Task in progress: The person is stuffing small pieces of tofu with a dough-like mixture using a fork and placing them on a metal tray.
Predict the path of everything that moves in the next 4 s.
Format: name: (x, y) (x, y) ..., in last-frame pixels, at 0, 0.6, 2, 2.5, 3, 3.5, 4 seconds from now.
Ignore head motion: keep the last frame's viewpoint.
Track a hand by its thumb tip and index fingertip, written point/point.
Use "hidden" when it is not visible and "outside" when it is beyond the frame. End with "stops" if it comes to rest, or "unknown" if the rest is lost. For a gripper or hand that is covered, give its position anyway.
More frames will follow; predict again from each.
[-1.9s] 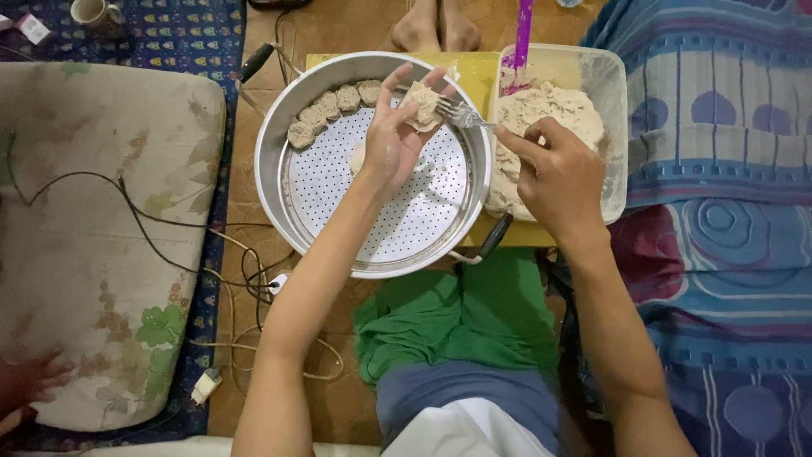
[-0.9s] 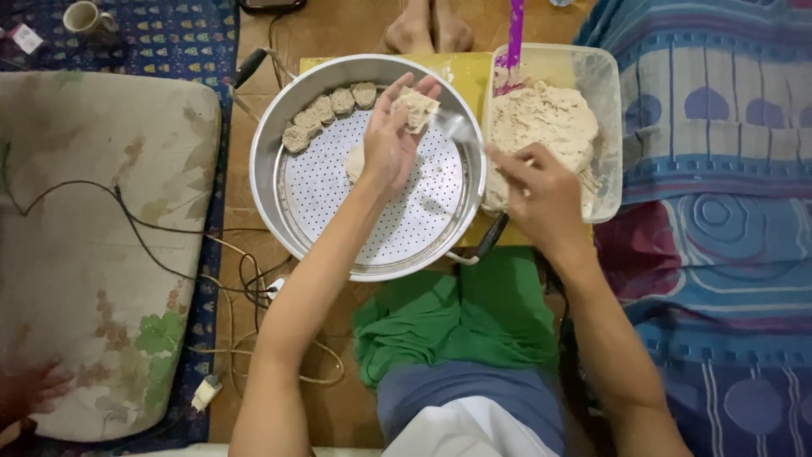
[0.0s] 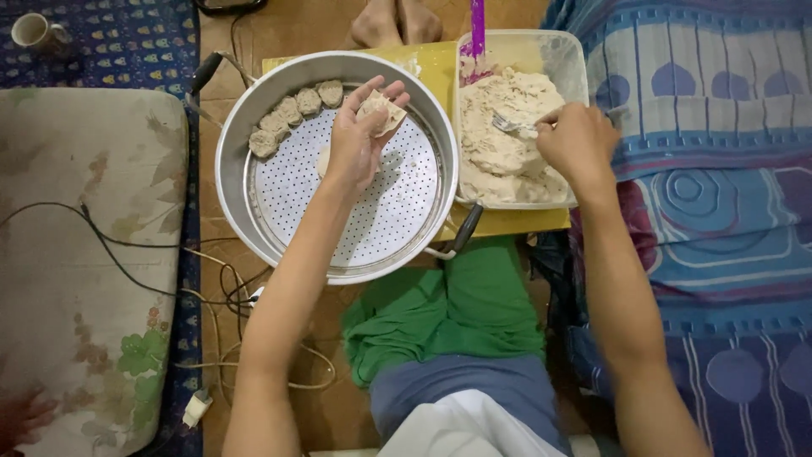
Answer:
metal fork: (527, 128) (517, 127) (432, 133) (444, 123) (433, 131) (508, 99) (541, 109)
left hand: (387, 110)/(381, 78) (386, 117)/(381, 84) (378, 102)/(374, 69) (382, 102)/(378, 91) (372, 99)/(372, 70) (374, 104)/(381, 79) (390, 115)/(384, 82)
right hand: (553, 132)/(543, 146) (532, 137)/(523, 128) (481, 157)/(448, 139) (493, 147)/(458, 132) (481, 157)/(448, 139) (531, 131)/(512, 105) (577, 99)/(575, 113)

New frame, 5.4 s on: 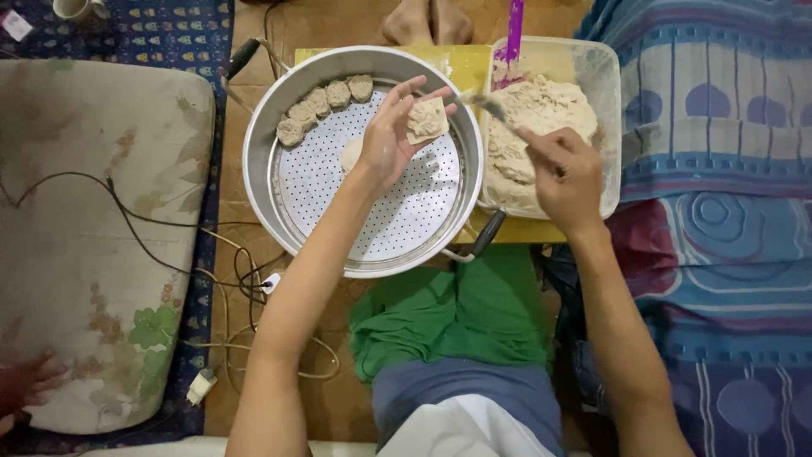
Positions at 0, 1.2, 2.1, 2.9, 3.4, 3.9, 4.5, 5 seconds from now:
metal fork: (506, 122) (471, 138) (591, 128) (570, 122) (554, 120) (468, 140) (471, 139) (511, 136)
left hand: (412, 98)/(426, 82) (420, 105)/(410, 68) (431, 115)/(433, 92) (428, 118)/(432, 87) (416, 96)/(434, 86) (425, 107)/(436, 85) (423, 106)/(425, 76) (424, 110)/(432, 83)
right hand: (531, 149)/(520, 128) (512, 170)/(484, 151) (622, 130)/(621, 139) (587, 126)/(586, 131) (564, 133)/(559, 124) (502, 166)/(478, 145) (514, 169)/(483, 146) (545, 159)/(522, 135)

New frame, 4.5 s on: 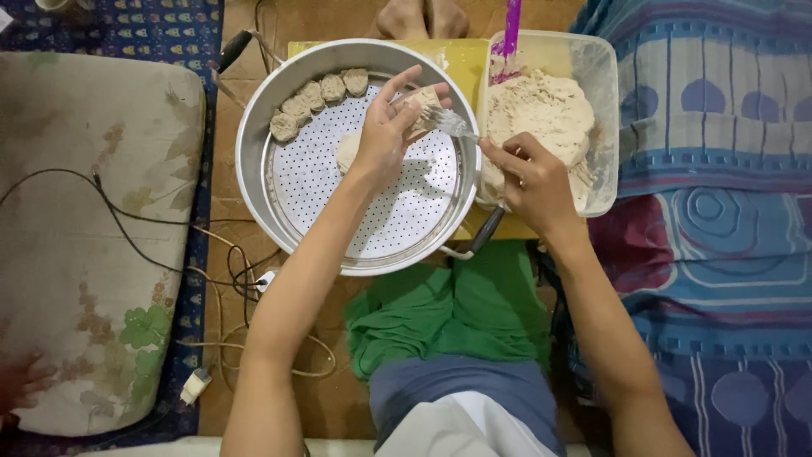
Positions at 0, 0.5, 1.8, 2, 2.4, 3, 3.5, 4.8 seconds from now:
metal fork: (469, 135) (510, 131) (587, 108) (587, 114) (584, 120) (501, 124) (469, 139) (482, 139)
left hand: (421, 102)/(422, 70) (422, 106)/(429, 78) (424, 118)/(434, 92) (423, 118)/(434, 91) (416, 99)/(432, 87) (416, 93)/(437, 87) (428, 108)/(431, 79) (429, 108)/(421, 66)
right hand: (512, 165)/(482, 142) (544, 154)/(521, 131) (620, 111)/(625, 126) (605, 117)/(598, 122) (597, 128)/(592, 120) (525, 145)/(517, 127) (497, 165)/(479, 146) (514, 168)/(494, 148)

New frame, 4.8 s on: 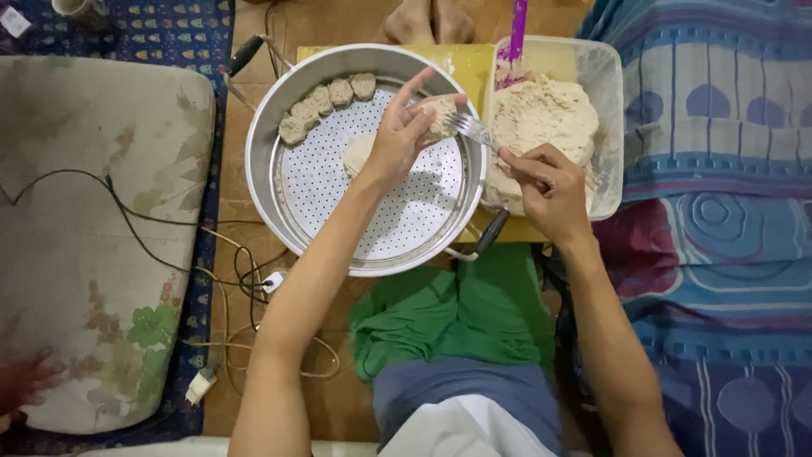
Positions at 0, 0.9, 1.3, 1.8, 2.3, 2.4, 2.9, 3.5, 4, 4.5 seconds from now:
metal fork: (490, 142) (485, 145) (622, 133) (602, 140) (597, 142) (595, 142) (594, 146) (503, 133) (476, 140) (481, 134)
left hand: (437, 111)/(430, 70) (430, 105)/(427, 69) (424, 103)/(444, 92) (433, 118)/(440, 89) (436, 118)/(438, 85) (437, 118)/(438, 85) (422, 98)/(436, 84) (420, 89)/(444, 87) (433, 108)/(432, 81) (419, 99)/(422, 69)
right hand: (521, 171)/(501, 151) (524, 172)/(499, 156) (636, 146)/(625, 131) (638, 145)/(633, 158) (612, 153)/(611, 146) (610, 153)/(608, 146) (607, 159)/(603, 150) (531, 152)/(520, 143) (509, 162)/(490, 147) (511, 154)/(495, 140)

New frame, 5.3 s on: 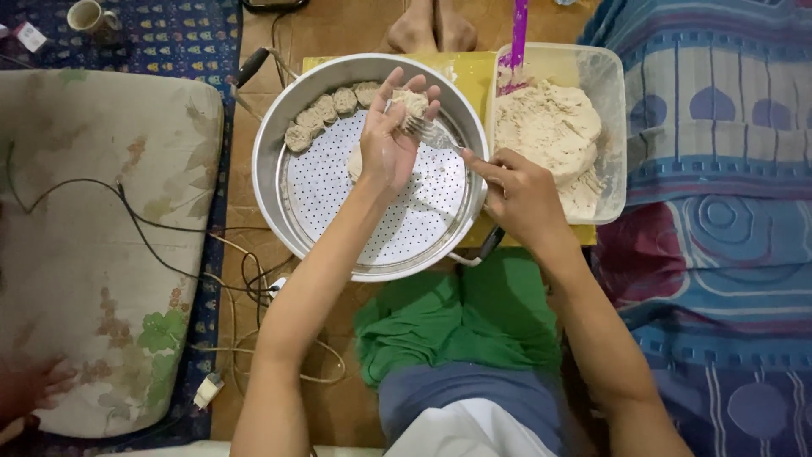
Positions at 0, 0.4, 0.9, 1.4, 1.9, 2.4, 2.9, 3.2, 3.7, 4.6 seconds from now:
metal fork: (452, 145) (450, 144) (444, 142) (440, 148) (460, 127) (425, 150) (438, 141) (456, 131) (443, 144) (448, 136)
stuffed tofu piece: (409, 108) (401, 106) (397, 115) (396, 118) (401, 108) (381, 116) (391, 106) (393, 111) (390, 119) (387, 105)
left hand: (404, 103)/(403, 71) (396, 100)/(393, 67) (376, 85)/(403, 90) (381, 91)/(399, 96) (377, 80)/(400, 91) (359, 80)/(379, 99) (372, 88)/(388, 65) (368, 81)/(394, 79) (376, 80)/(396, 89) (356, 78)/(388, 72)
right hand: (492, 181)/(464, 151) (490, 185)/(462, 152) (481, 176)/(456, 151) (477, 183)/(453, 156) (508, 152)/(474, 133) (464, 190)/(436, 159) (471, 165)/(453, 142) (498, 149)/(466, 133) (475, 170)/(455, 147) (482, 165)/(461, 141)

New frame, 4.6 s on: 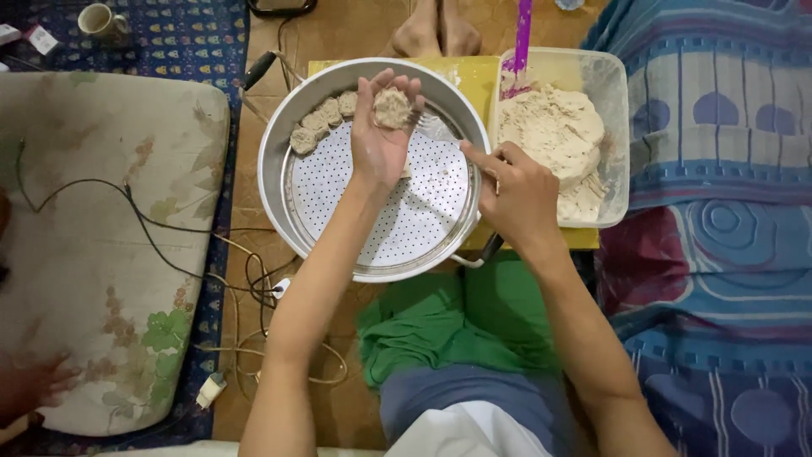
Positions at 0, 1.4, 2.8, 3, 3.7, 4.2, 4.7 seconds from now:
metal fork: (452, 138) (438, 147) (426, 154) (426, 155) (436, 150) (430, 152) (426, 155)
left hand: (362, 81)/(393, 75) (383, 93)/(399, 90) (358, 82)/(382, 96) (357, 83)/(383, 85) (371, 87)/(387, 82) (378, 88)/(392, 83) (379, 88)/(394, 85)
right hand: (486, 168)/(464, 144) (474, 187)/(448, 152) (466, 191)/(436, 163) (466, 190)/(436, 163) (471, 189)/(446, 155) (467, 187)/(441, 157) (464, 190)/(436, 162)

